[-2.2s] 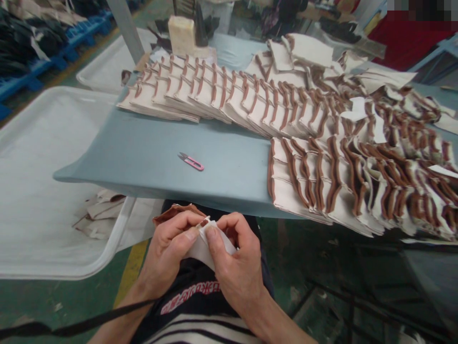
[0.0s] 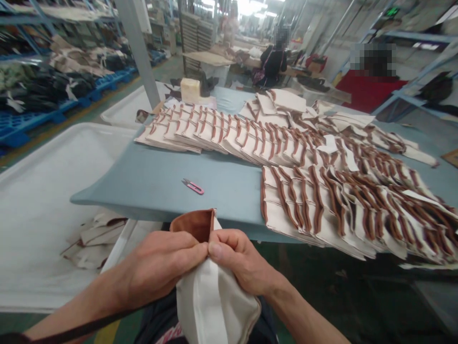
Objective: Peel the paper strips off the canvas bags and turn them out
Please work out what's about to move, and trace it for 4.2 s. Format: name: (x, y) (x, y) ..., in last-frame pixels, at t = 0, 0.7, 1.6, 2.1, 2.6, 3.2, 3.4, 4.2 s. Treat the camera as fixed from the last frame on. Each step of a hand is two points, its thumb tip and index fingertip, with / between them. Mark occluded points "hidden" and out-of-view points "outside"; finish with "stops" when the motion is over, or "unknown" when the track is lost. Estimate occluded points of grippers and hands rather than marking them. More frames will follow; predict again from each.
cream canvas bag with brown lining: (215, 282) (213, 291) (203, 286) (234, 284) (208, 298) (201, 302) (200, 303) (202, 297)
white paper strip: (208, 301) (214, 312) (168, 311) (208, 265) (183, 328) (172, 323) stops
left hand: (199, 258)/(204, 262) (198, 257)/(182, 272) (170, 255)/(140, 291) (204, 262)/(210, 235) (202, 245)/(206, 264) (200, 260)/(190, 271) (198, 257)/(190, 273) (206, 253)/(189, 273)
right hand: (205, 247)/(222, 262) (218, 257)/(222, 277) (226, 239)/(227, 251) (231, 247)/(243, 262) (222, 254)/(231, 271) (218, 257)/(212, 261) (216, 259)/(216, 268) (211, 256)/(221, 266)

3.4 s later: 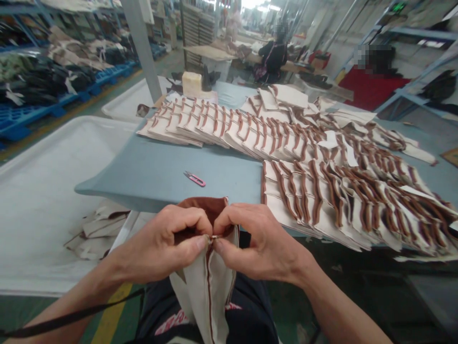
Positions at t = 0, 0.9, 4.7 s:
white paper strip: (328, 140) (328, 140) (244, 199)
right hand: (220, 239)/(220, 247) (214, 237)/(224, 246) (249, 191)/(254, 196)

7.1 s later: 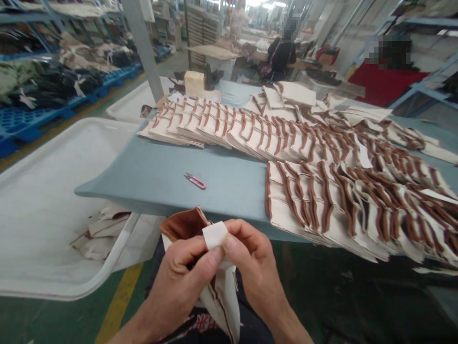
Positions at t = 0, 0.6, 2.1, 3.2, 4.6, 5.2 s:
cream canvas bag with brown lining: (211, 282) (225, 281) (207, 276) (192, 265) (195, 278) (186, 278)
white paper strip: (215, 236) (224, 238) (206, 256) (220, 262) (218, 256) (214, 256)
left hand: (223, 249)/(230, 268) (232, 247)/(232, 274) (219, 245)/(224, 237) (200, 252)/(203, 265) (203, 251)/(211, 262) (204, 257)/(200, 263)
right hand: (218, 237)/(213, 246) (226, 226)/(223, 241) (208, 249)/(202, 260) (216, 253)/(223, 270) (205, 251)/(221, 261) (202, 248)/(213, 262)

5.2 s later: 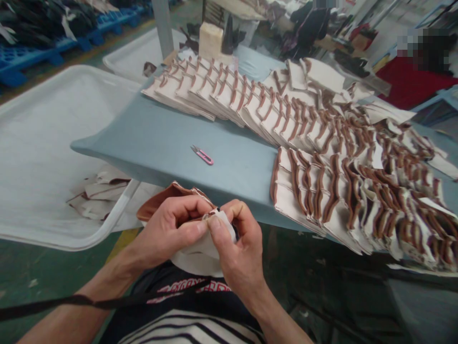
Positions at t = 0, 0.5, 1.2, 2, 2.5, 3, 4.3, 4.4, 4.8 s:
cream canvas bag with brown lining: (195, 244) (193, 243) (197, 239) (226, 260) (226, 266) (229, 257) (219, 261) stops
white paper strip: (224, 226) (215, 243) (217, 260) (246, 297) (233, 296) (232, 284) (211, 300) (212, 300) (205, 298)
left hand: (215, 226)/(208, 232) (206, 222)/(206, 235) (207, 225)/(202, 242) (234, 235)/(228, 249) (214, 230)/(218, 243) (211, 221)/(225, 227) (199, 235)/(217, 235) (200, 235)/(209, 242) (204, 229)/(190, 246)
right hand: (212, 218)/(223, 232) (208, 223)/(218, 236) (212, 220)/(219, 234) (260, 230)/(252, 213) (228, 238)/(250, 241) (233, 226)/(242, 235) (232, 251)/(231, 248) (235, 253)/(233, 253) (231, 247)/(229, 253)

